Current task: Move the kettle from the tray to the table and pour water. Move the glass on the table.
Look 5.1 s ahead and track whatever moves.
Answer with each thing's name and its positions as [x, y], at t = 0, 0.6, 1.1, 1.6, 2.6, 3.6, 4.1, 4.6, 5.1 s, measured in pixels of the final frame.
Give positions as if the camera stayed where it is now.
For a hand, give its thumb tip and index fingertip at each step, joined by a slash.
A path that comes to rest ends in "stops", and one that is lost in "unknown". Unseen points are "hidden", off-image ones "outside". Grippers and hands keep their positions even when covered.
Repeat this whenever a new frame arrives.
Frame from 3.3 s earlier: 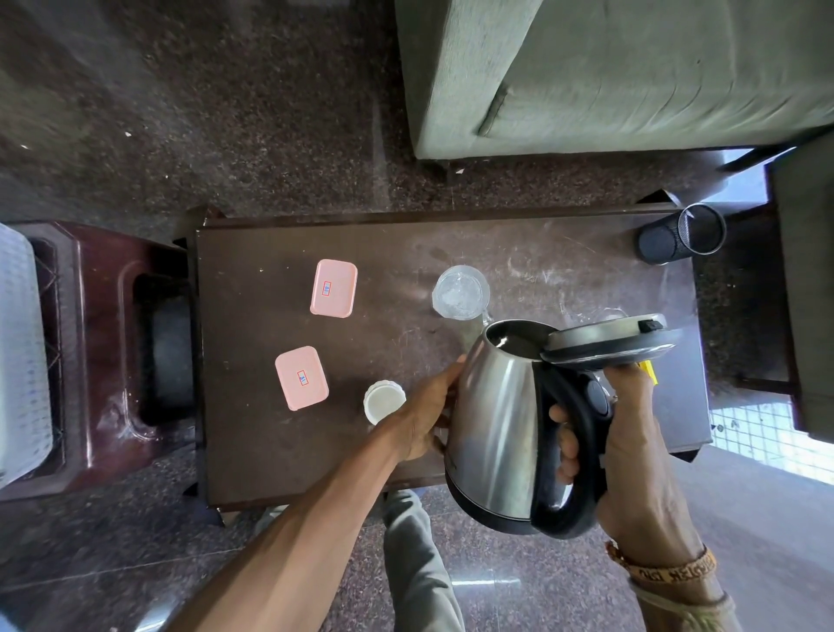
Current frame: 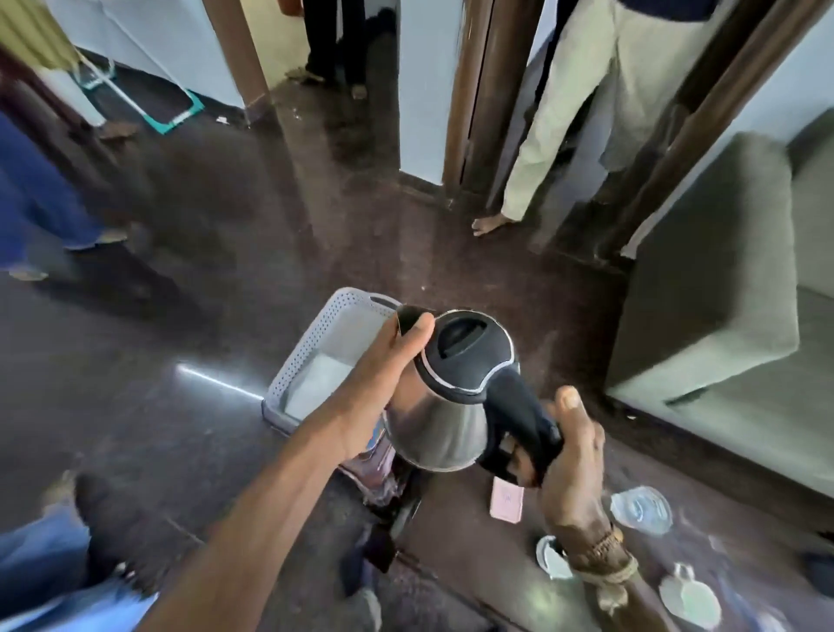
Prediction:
steel electric kettle: [453, 391] [371, 315] [370, 314] [373, 328] [363, 333] stops
left hand: [438, 323]/[448, 330] [343, 252]/[347, 262] [352, 268]/[346, 271] [357, 285]/[349, 288] [359, 316]/[334, 303] [632, 521]/[629, 477] [631, 526]/[643, 473] [642, 534]/[637, 478] [652, 532]/[661, 485]
right hand: [554, 390]/[523, 446] [406, 283]/[414, 331] [410, 276]/[408, 317] [413, 293]/[406, 328] [420, 330]/[433, 328] [673, 551]/[719, 531] [648, 546]/[682, 502] [635, 520]/[667, 496] [644, 528]/[673, 501]

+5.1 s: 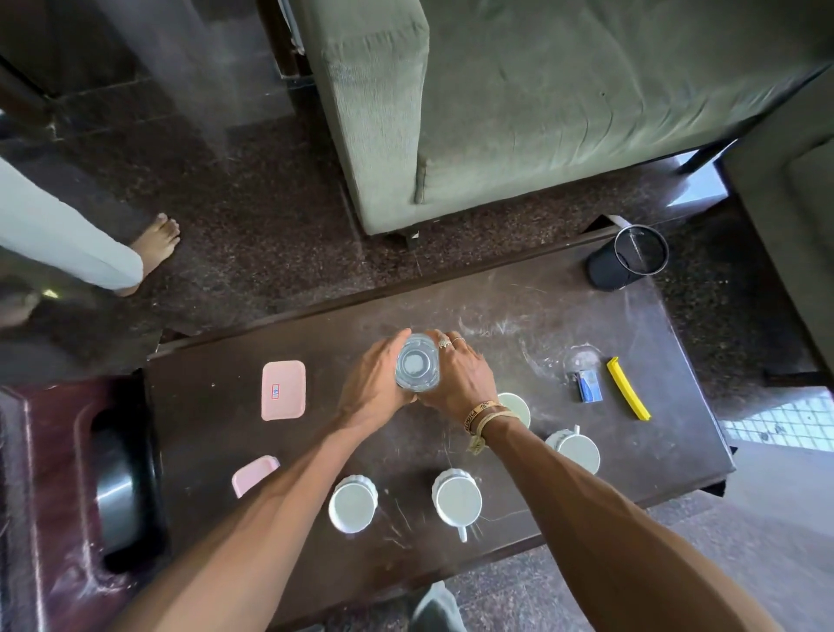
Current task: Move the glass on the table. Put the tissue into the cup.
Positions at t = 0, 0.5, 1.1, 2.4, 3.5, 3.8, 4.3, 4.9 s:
clear drinking glass: [417, 362] [475, 312] stops
left hand: [422, 392]/[405, 329] [473, 339]/[463, 279] [478, 340]/[467, 279] [459, 378]/[430, 309] unknown
right hand: [411, 396]/[427, 334] [462, 340]/[487, 284] [467, 341]/[490, 286] [466, 426]/[537, 319] unknown

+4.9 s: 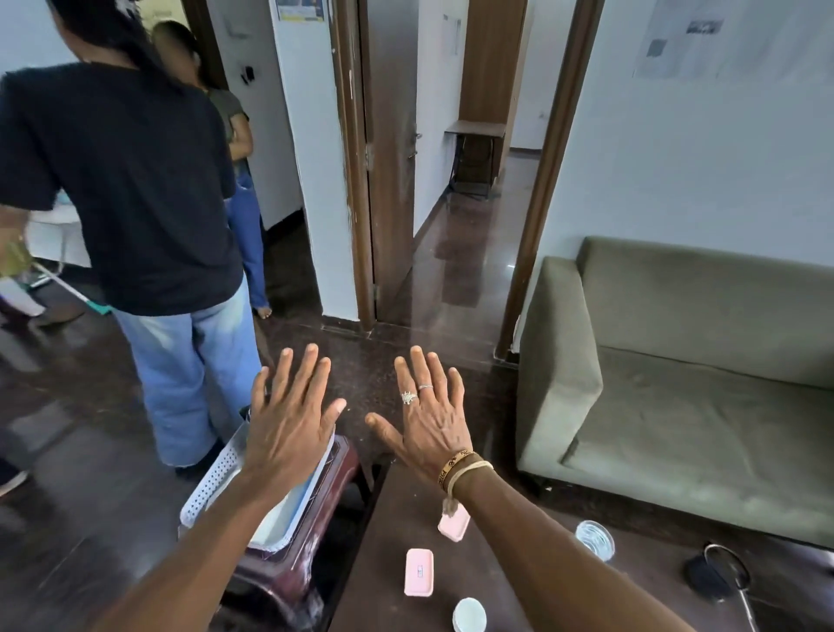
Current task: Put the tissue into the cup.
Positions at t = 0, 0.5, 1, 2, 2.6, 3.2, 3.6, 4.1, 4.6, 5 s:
stack of white tissues: [274, 521] [274, 521] [274, 521] [274, 521] [274, 521] [274, 521] [274, 521] [261, 504] stops
clear zip bag with blue seal: [279, 524] [279, 524] [279, 524] [279, 524] [279, 524] [279, 524] [279, 524] [266, 503] stops
left hand: [337, 399]/[317, 365] [266, 395]/[251, 365] [192, 441]/[178, 411] [188, 474]/[173, 454] [207, 480]/[201, 463] [227, 513]/[222, 487] [228, 514]/[224, 486] [233, 488]/[229, 487] [231, 498]/[220, 484] [239, 496]/[237, 492]
right hand: [370, 412]/[402, 358] [303, 398]/[341, 344] [247, 429]/[287, 378] [216, 443]/[246, 400] [202, 469]/[241, 441] [222, 497]/[250, 476] [237, 501]/[255, 490] [251, 497]/[272, 490] [262, 496]/[282, 495] [277, 480]/[295, 494]

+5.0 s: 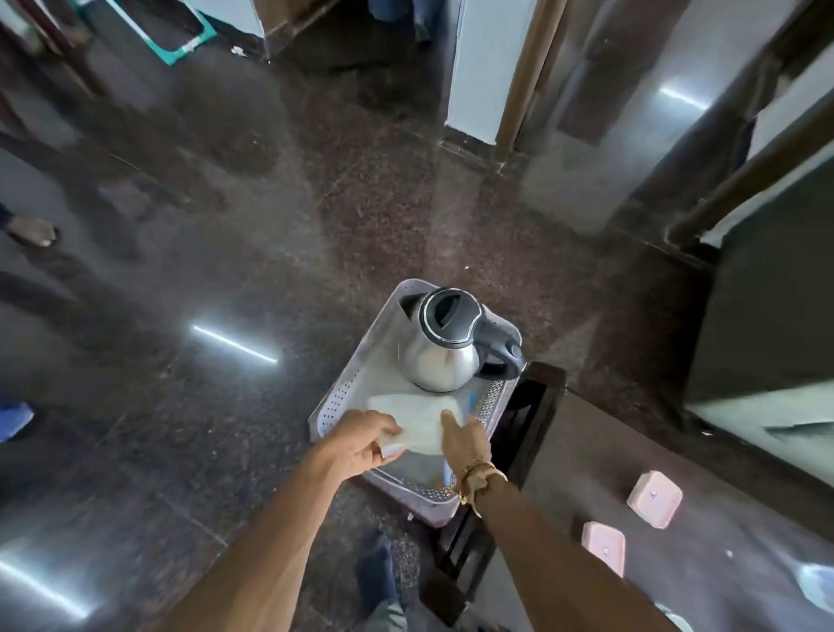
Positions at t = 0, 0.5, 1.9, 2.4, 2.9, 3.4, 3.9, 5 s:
stack of white tissues: [414, 422] [410, 417] [455, 400] [451, 389] [451, 365] [441, 366] [437, 395] [422, 412]
clear zip bag with blue seal: [420, 426] [423, 422] [456, 395] [452, 383] [457, 369] [447, 370] [442, 398] [406, 407]
left hand: [403, 435]/[397, 425] [372, 446]/[363, 421] [479, 425]/[462, 423] [453, 401]/[449, 404] [466, 402]/[467, 407] [491, 431]/[483, 429] [500, 447]/[486, 447] [365, 417]/[364, 416]
right hand: [446, 413]/[461, 428] [450, 445]/[478, 446] [471, 448]/[475, 442] [506, 408]/[504, 398] [467, 430]/[487, 393] [482, 426]/[500, 413] [461, 420]/[491, 411] [466, 427]/[455, 407]

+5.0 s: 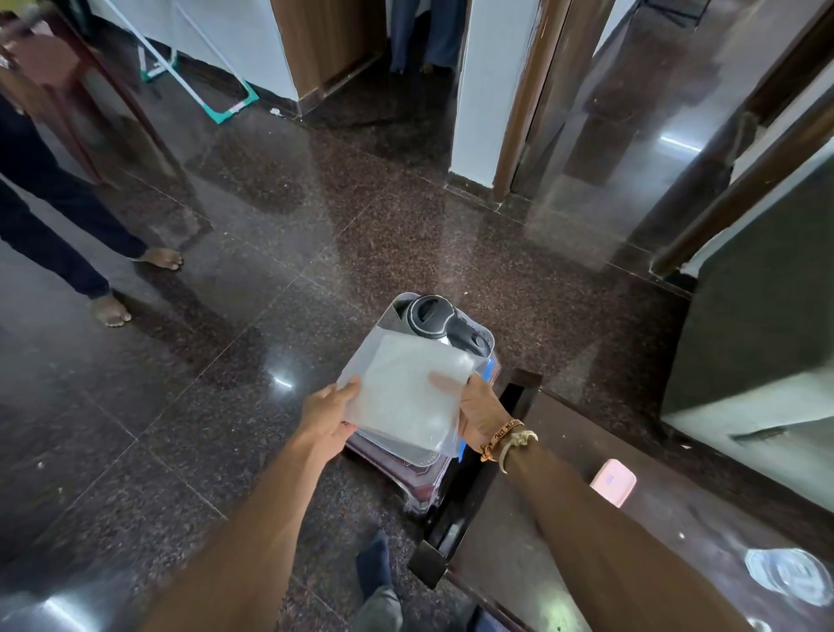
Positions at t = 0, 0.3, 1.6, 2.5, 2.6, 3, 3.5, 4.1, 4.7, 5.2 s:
stack of white tissues: [408, 390] [432, 390] [449, 387] [419, 410] [417, 410] [416, 411] [416, 412] [416, 418] [431, 396] [501, 431]
clear zip bag with blue seal: [397, 388] [382, 380] [370, 370] [376, 388] [375, 389] [380, 389] [380, 386] [377, 381] [377, 381] hidden
left hand: [362, 381]/[362, 385] [345, 378]/[338, 378] [360, 378]/[357, 370] [347, 394]/[348, 362] [347, 394]/[357, 363] [354, 396]/[360, 379] [383, 426]/[385, 419] [388, 407]/[381, 411] [419, 392]/[418, 391] [495, 436]/[488, 415]
right hand: [431, 382]/[425, 371] [452, 388]/[454, 383] [454, 401]/[450, 394] [429, 413]/[436, 413] [427, 412]/[435, 414] [431, 410]/[439, 414] [435, 411]/[441, 413] [429, 414]/[437, 421] [436, 406]/[436, 393] [510, 424]/[506, 416]

